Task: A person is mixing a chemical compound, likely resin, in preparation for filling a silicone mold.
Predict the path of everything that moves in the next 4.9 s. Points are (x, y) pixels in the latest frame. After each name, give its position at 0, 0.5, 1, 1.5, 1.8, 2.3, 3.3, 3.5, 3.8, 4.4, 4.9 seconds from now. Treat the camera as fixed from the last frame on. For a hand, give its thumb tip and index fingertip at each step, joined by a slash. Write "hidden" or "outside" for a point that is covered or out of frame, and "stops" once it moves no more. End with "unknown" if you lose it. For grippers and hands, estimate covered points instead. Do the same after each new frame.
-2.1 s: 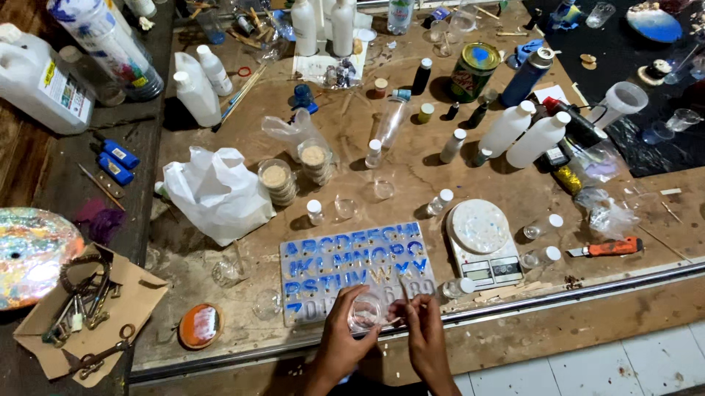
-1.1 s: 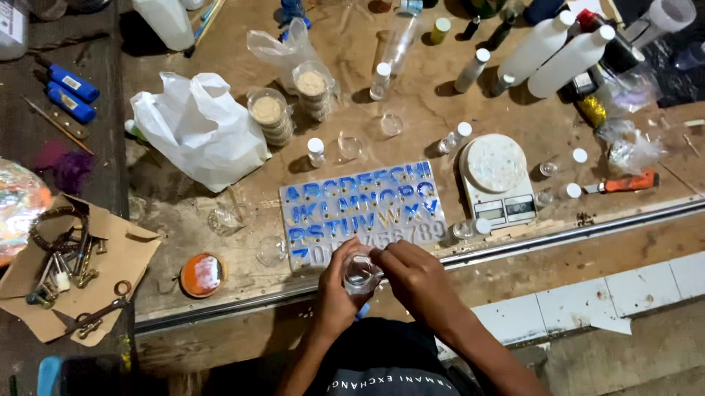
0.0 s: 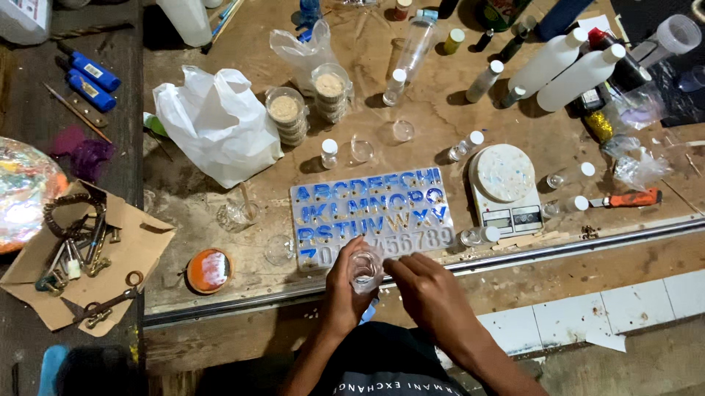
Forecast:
wooden stirring stick: (376, 264) (376, 262) (372, 262) (365, 265) (365, 271) (366, 280) (357, 276) (357, 261) (358, 261) (360, 260) hidden
left hand: (385, 282)/(363, 238) (387, 276)/(367, 237) (385, 280)/(370, 243) (378, 282)/(368, 249) (382, 279)/(366, 249) (379, 284)/(367, 253) (375, 272)/(359, 246) (383, 280)/(361, 247) (377, 276)/(363, 249) (376, 273)/(365, 253) (381, 279)/(369, 253)
right hand: (408, 281)/(386, 270) (409, 271)/(383, 256) (408, 276)/(378, 260) (389, 283)/(369, 268) (383, 294)/(377, 295) (392, 296)/(377, 284) (390, 296)/(369, 289) (387, 273)/(362, 258) (379, 284)/(356, 275) (387, 266)/(367, 254) (385, 271)/(358, 267)

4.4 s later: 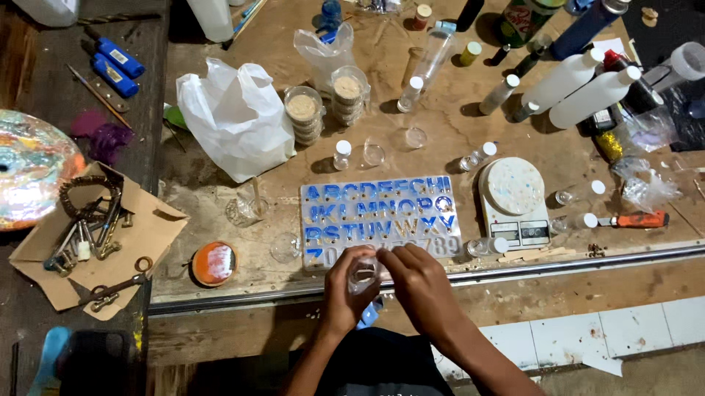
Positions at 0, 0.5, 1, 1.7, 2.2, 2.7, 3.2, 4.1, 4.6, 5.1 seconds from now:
wooden stirring stick: (368, 261) hidden hidden (361, 278) (357, 273) (355, 265) (352, 260) (358, 262) hidden hidden
left hand: (383, 275)/(374, 254) (388, 281)/(377, 254) (379, 289)/(370, 258) (379, 287)/(368, 261) (379, 284)/(365, 255) (375, 274)/(363, 250) (374, 273)/(361, 242) (380, 270)/(368, 241) stops
right hand: (395, 269)/(376, 255) (393, 273)/(367, 267) (376, 292)/(366, 293) (377, 280)/(363, 275) (381, 273)/(361, 272) (378, 263)/(360, 264) (369, 263)/(357, 262) (380, 270)/(362, 268) (382, 262)/(361, 262) (387, 264)/(364, 260)

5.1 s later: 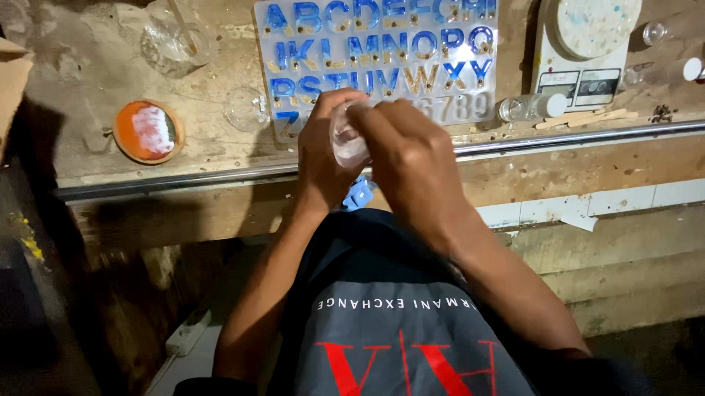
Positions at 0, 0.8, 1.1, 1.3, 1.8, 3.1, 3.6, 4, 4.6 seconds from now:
clear plastic mixing cup: (349, 135) (347, 134) (350, 136) (349, 138) (350, 142) (357, 158) (366, 154) stops
wooden stirring stick: hidden (354, 138) (358, 123) (346, 148) (348, 142) (365, 143) (370, 169) (389, 158) (382, 137)
left hand: (382, 139)/(361, 100) (375, 139)/(354, 96) (376, 139)/(360, 102) (377, 140)/(356, 100) (374, 144)/(358, 102) (371, 182)/(382, 141) (387, 179)/(383, 113) (389, 170)/(388, 117) (391, 173)/(391, 112)
right hand: (393, 135)/(358, 130) (387, 146)/(371, 151) (390, 121)/(372, 127) (376, 152)/(363, 162) (378, 147)/(361, 156) (394, 141)/(378, 137) (393, 178)/(387, 178) (422, 152)/(409, 165) (421, 132)/(406, 146)

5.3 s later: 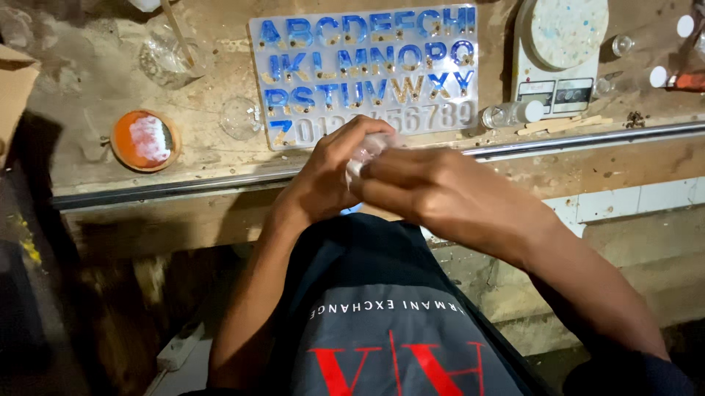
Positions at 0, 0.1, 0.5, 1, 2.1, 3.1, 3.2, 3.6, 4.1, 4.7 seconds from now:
clear plastic mixing cup: (367, 157) (360, 161) (355, 169) (358, 162) (356, 157) (355, 160) (350, 153) (357, 160) (353, 156) (350, 153)
wooden stirring stick: (360, 181) (358, 186) (364, 146) (363, 141) (357, 158) (360, 148) (363, 154) stops
left hand: (387, 174)/(390, 140) (385, 188)/(382, 136) (371, 174)/(381, 137) (372, 172)/(371, 124) (382, 172)/(372, 125) (384, 175)/(375, 134) (371, 175)/(366, 131) (382, 169)/(371, 129) (376, 170)/(367, 129) (381, 164)/(363, 128)
right hand: (383, 191)/(359, 189) (393, 202)/(369, 201) (393, 169)/(378, 163) (386, 147)/(372, 156) (377, 169)/(364, 168) (372, 160)/(362, 155) (381, 159)/(375, 161) (387, 150)/(377, 154) (380, 159)/(377, 152) (374, 165)/(370, 161)

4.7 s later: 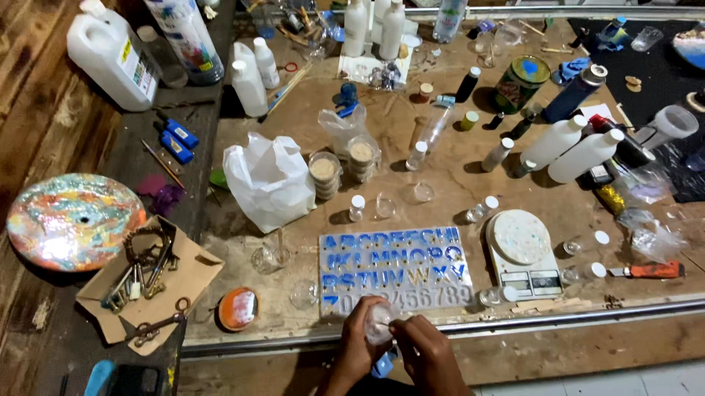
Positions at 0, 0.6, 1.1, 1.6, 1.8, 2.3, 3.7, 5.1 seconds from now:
wooden stirring stick: (384, 323) (385, 326) (388, 320) (388, 322) (383, 338) (384, 331) (379, 320) hidden
right hand: (395, 332)/(392, 329) (393, 335)/(391, 334) (398, 323)/(395, 327) (399, 326)/(395, 329) (392, 342)/(393, 348) (392, 338)/(391, 341) (390, 321)/(386, 317) (382, 331)/(377, 335)

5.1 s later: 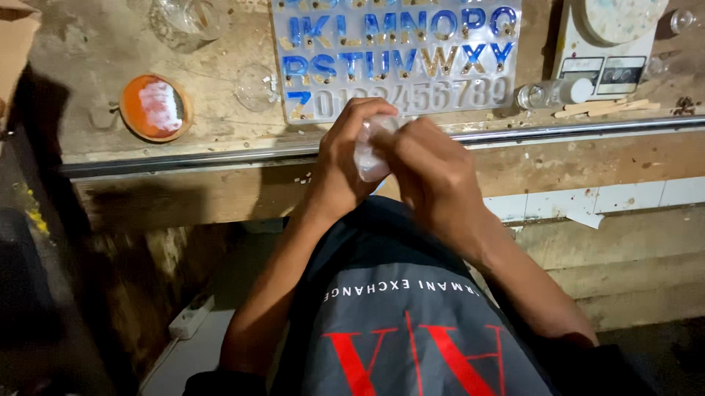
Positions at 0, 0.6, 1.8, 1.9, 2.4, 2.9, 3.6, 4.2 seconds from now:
wooden stirring stick: hidden hidden (382, 138) (383, 134) (386, 114) (382, 137) (388, 131) (389, 137)
left hand: (395, 153)/(391, 113) (396, 156)/(389, 109) (407, 146)/(391, 102) (405, 148)/(394, 103) (402, 151)/(381, 98) (403, 143)/(374, 98) (402, 150)/(381, 101) (405, 142)/(377, 96)
right hand: (383, 146)/(373, 151) (397, 128)/(382, 129) (391, 149)/(394, 160) (388, 137)/(378, 146) (401, 124)/(389, 135) (400, 137)/(394, 144) (403, 139)/(394, 139) (406, 136)/(398, 140)

